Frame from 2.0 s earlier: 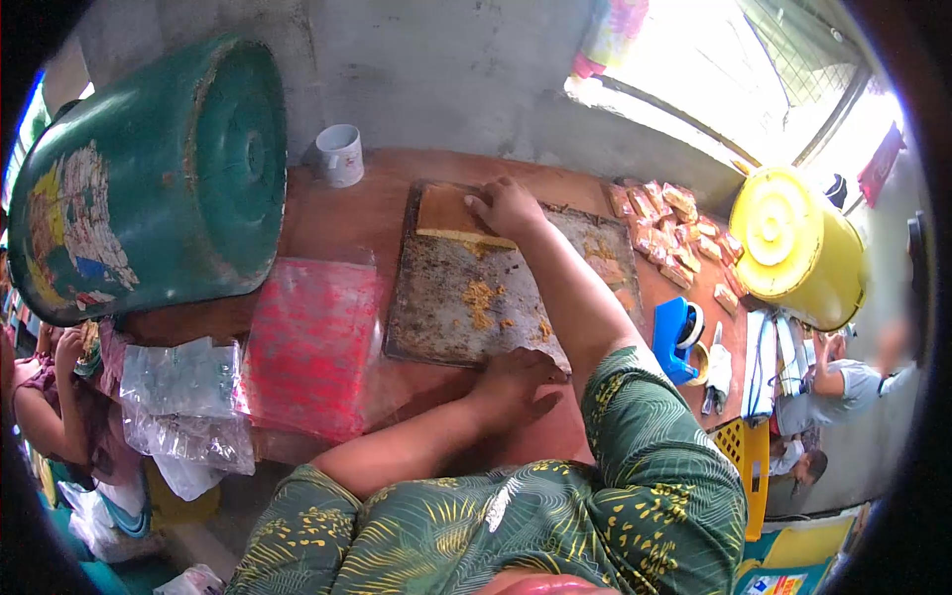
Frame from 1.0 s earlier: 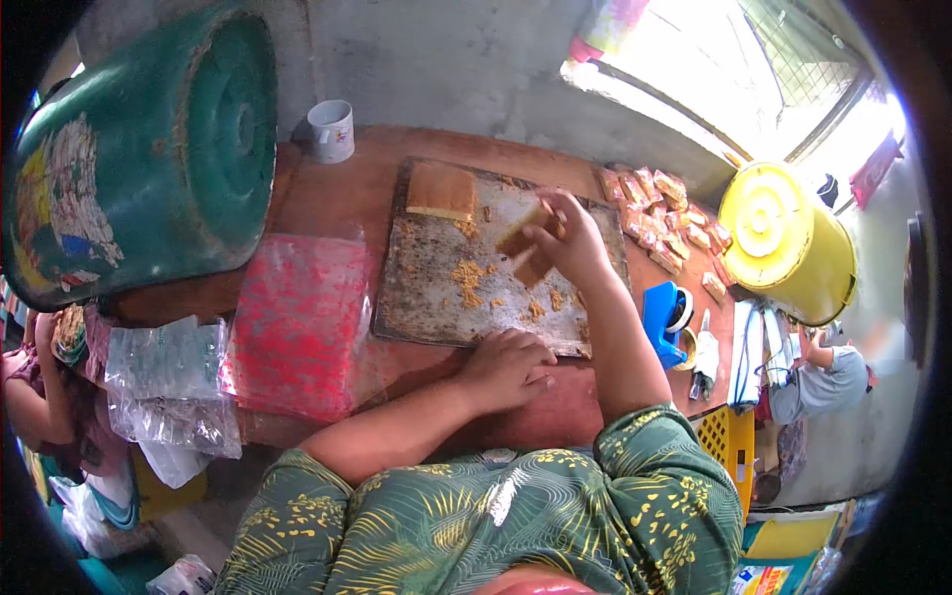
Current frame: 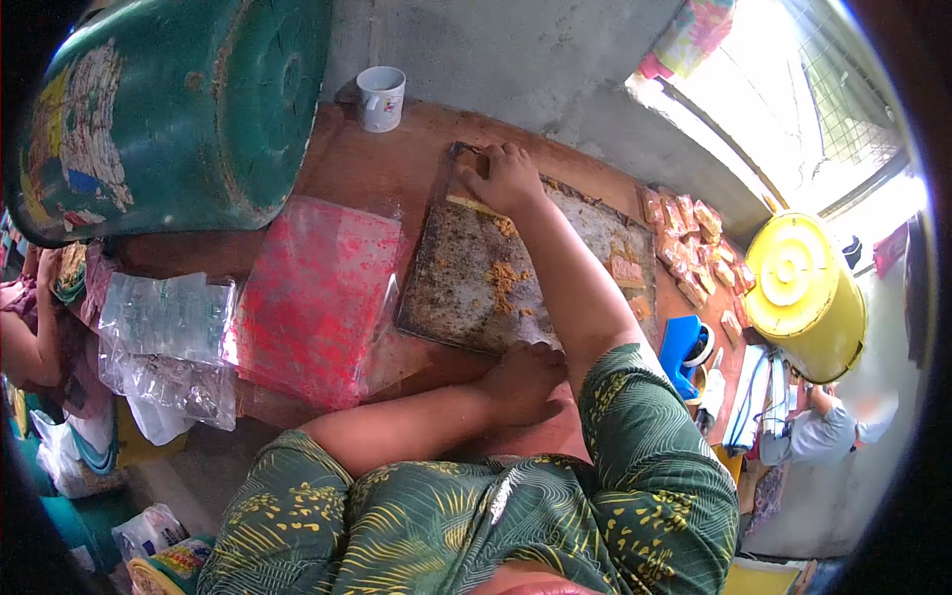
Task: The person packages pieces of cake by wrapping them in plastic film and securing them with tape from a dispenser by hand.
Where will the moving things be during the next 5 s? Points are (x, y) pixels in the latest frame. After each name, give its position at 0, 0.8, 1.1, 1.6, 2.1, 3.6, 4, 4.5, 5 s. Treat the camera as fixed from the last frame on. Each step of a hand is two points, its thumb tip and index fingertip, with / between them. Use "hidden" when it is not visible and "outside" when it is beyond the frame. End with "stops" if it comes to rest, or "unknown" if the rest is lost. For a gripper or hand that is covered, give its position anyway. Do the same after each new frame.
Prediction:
narrow brown cake slice: (464, 174) (464, 174) (464, 174) (451, 172) (592, 251) (620, 366) (637, 373) (544, 379) (655, 397)
golden cake slice: (506, 191) (504, 198) (520, 309) stops
golden cake slice: (494, 198) (506, 232) (494, 286) stops
left hand: (562, 403)/(560, 374) (561, 407)/(568, 382) (562, 407)/(568, 382) (566, 392)/(571, 367) (571, 393)/(577, 381) (546, 320)/(541, 312) (336, 327)/(312, 314) (338, 319)/(323, 316) (316, 381)/(308, 378)
right hand: (462, 171)/(487, 155) (506, 210)/(520, 184) (507, 246)/(525, 225) (446, 171)/(484, 145) (617, 257)/(597, 229) (620, 391)/(634, 375) (649, 384)/(652, 367) (556, 397)/(566, 356) (656, 405)/(675, 388)

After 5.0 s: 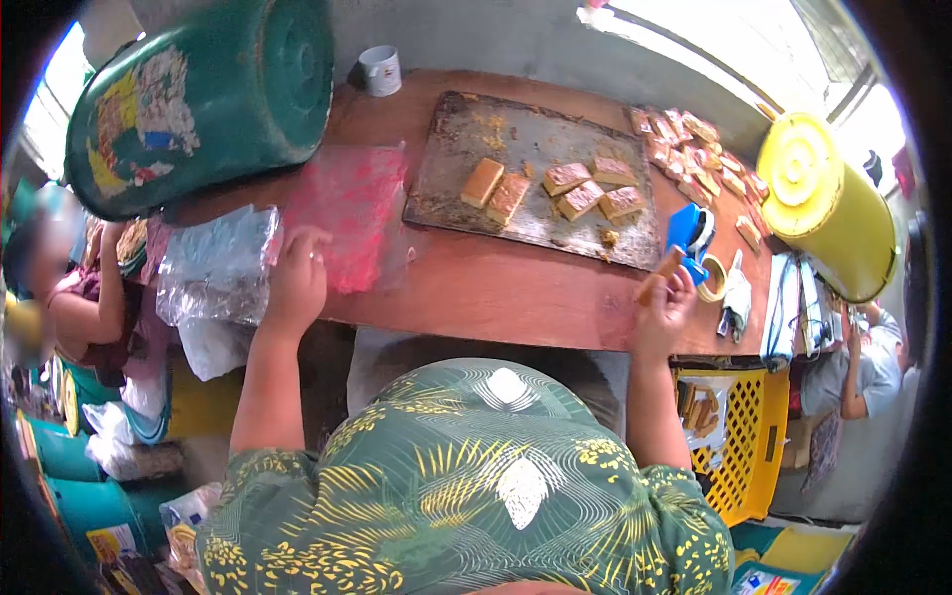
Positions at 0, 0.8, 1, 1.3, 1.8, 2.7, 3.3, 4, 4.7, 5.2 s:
narrow brown cake slice: (659, 277) (641, 285) (638, 285) (634, 284) (644, 282) (646, 282) (644, 281) (560, 275) (549, 289) (549, 289)
clear red-printed plastic wrapper: hidden hidden hidden hidden hidden hidden (323, 230) (528, 295) (542, 292) (548, 286)
left hand: (331, 250)/(324, 247) (322, 205)/(299, 186) (323, 220)/(289, 185) (303, 220)/(290, 189) (357, 222)/(336, 205) (347, 227)/(340, 228) (324, 192)/(327, 192) (510, 326)/(505, 271) (510, 277)/(505, 247) (541, 252)/(540, 229)
right hand: (657, 278)/(677, 264) (644, 291)/(655, 274) (642, 290)/(653, 273) (636, 288)/(649, 272) (649, 286)/(662, 269) (653, 287)/(660, 268) (653, 287)/(659, 268) (563, 297)/(575, 261) (562, 348)/(562, 333) (554, 344)/(555, 326)

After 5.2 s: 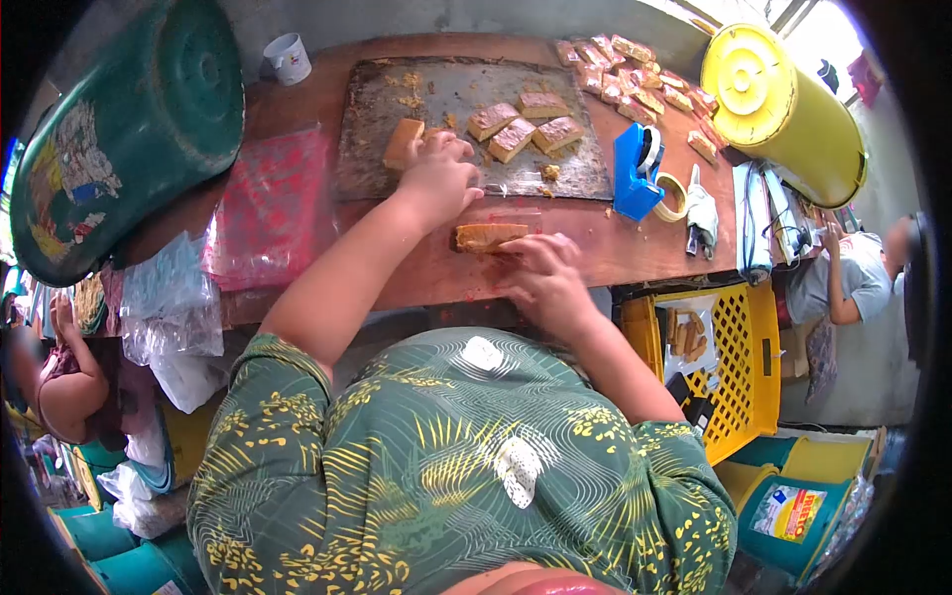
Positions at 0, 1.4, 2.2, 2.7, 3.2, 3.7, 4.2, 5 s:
clear red-printed plastic wrapper: (491, 235) (496, 230) (501, 239) (500, 245) (497, 241) (496, 253) stops
left hand: (477, 201)/(472, 177) (483, 203)/(478, 192) (496, 241)/(515, 196) (463, 229)/(469, 209) (462, 241)/(460, 231) (452, 254)/(451, 243) (455, 258)/(455, 241) (498, 288)/(508, 222)
right hand: (509, 293)/(506, 275) (534, 274)/(534, 266) (518, 250)/(527, 240) (541, 234)/(541, 237) (532, 252)/(537, 239) (543, 259)/(540, 243) (534, 269)/(534, 254) (508, 290)/(500, 280)

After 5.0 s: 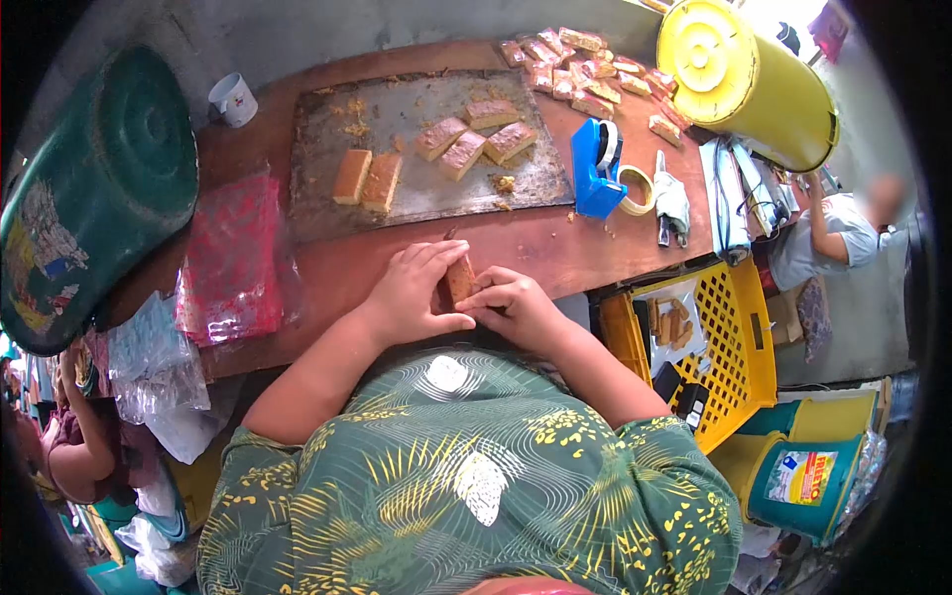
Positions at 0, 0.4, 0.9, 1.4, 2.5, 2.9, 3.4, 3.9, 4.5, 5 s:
narrow brown cake slice: (460, 278) (443, 269) (445, 276) (446, 278) (454, 289) (449, 297) (450, 302) hidden hidden hidden
golden cake slice: (382, 183) (382, 183) (382, 183) (382, 183) (382, 183) (382, 183) (382, 183) (382, 183) (366, 209) (555, 197)
clear red-printed plastic wrapper: (460, 278) (443, 269) (445, 277) (445, 278) (453, 290) (448, 298) (448, 302) hidden hidden hidden
left hand: (462, 314)/(463, 247) (457, 298)/(434, 229) (451, 306)/(443, 243) (445, 304)/(443, 244) (441, 311)/(433, 282) (442, 313)/(437, 287) (441, 316)/(438, 286) (259, 260)/(246, 263) (284, 256)/(269, 258) (280, 263)/(270, 264)
right hand: (472, 316)/(463, 307) (550, 232)/(548, 202) (610, 161)/(603, 172) (514, 267)/(517, 264) (608, 196)/(612, 200) (454, 288)/(462, 293) (469, 322)/(478, 298) (420, 181)/(406, 143) (369, 234)/(361, 198) (535, 212)/(554, 192)

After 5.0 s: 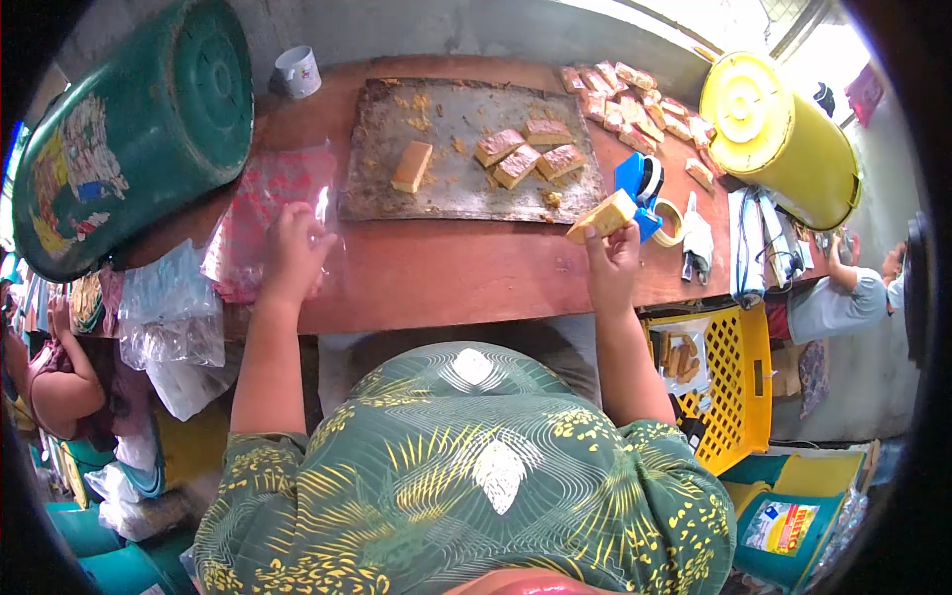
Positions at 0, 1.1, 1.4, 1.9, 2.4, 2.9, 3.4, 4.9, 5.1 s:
golden cake slice: (601, 217) (587, 226) (514, 228) (527, 228) (516, 231) (478, 263) stops
clear red-printed plastic wrapper: (290, 220) (457, 270) (449, 253) (467, 282) (454, 284) (468, 279) (481, 265) stops
left hand: (327, 234)/(317, 233) (418, 257)/(406, 236) (428, 246)/(419, 233) (463, 235)/(439, 252) (417, 248)/(400, 199) (449, 306)/(432, 247) (465, 219)/(464, 193) (442, 259)/(453, 253) (447, 258)/(454, 250)
right hand: (582, 228)/(600, 213) (602, 231)/(582, 217) (520, 229)/(504, 214) (531, 232)/(520, 218) (511, 241)/(511, 227) (492, 282)/(487, 245) (550, 320)/(549, 280) (519, 259)/(513, 261) (508, 266)/(511, 264)

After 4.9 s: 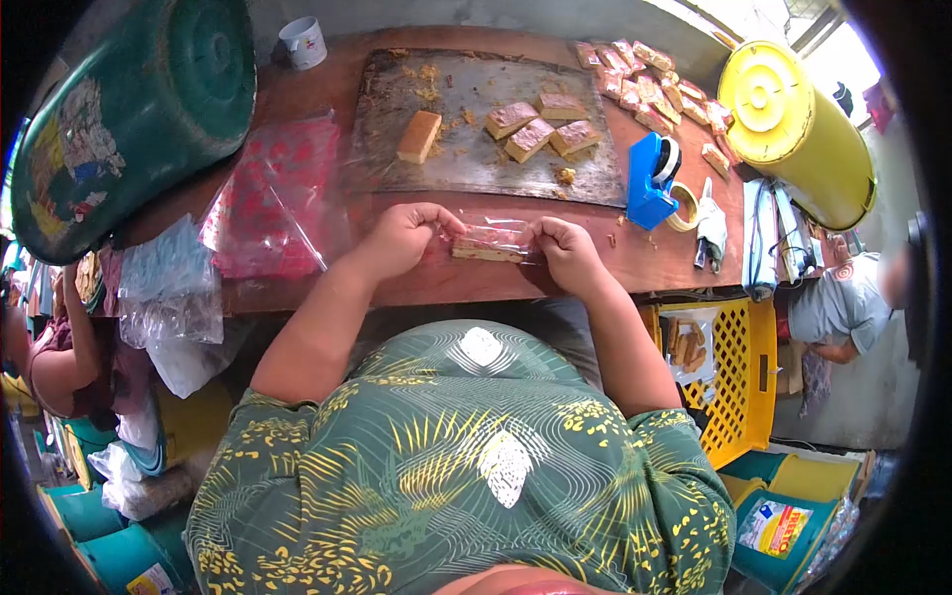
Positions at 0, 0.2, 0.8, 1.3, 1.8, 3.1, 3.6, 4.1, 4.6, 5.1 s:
golden cake slice: (491, 245) (487, 242) (485, 249) (489, 245) (507, 241) (509, 250) (508, 245) (524, 258) stops
clear red-printed plastic wrapper: (492, 239) (488, 237) (485, 249) (490, 244) (511, 239) (514, 249) (510, 244) (528, 257) (525, 254) (517, 259)
left hand: (448, 233)/(460, 227) (454, 233)/(461, 224) (436, 255)/(440, 238) (458, 260)/(451, 232) (491, 246)/(504, 204) (512, 281)/(514, 218) (498, 259)/(509, 218) (501, 263)/(504, 234) (507, 271)/(503, 243) (503, 278)/(503, 249)
right hand: (528, 236)/(523, 238) (518, 242)/(521, 241) (537, 263)/(531, 253) (513, 286)/(522, 252) (515, 287)/(505, 274) (660, 220)/(666, 232) (506, 283)/(518, 259) (668, 187)/(659, 194) (651, 219)/(647, 229) (537, 263)/(560, 258)

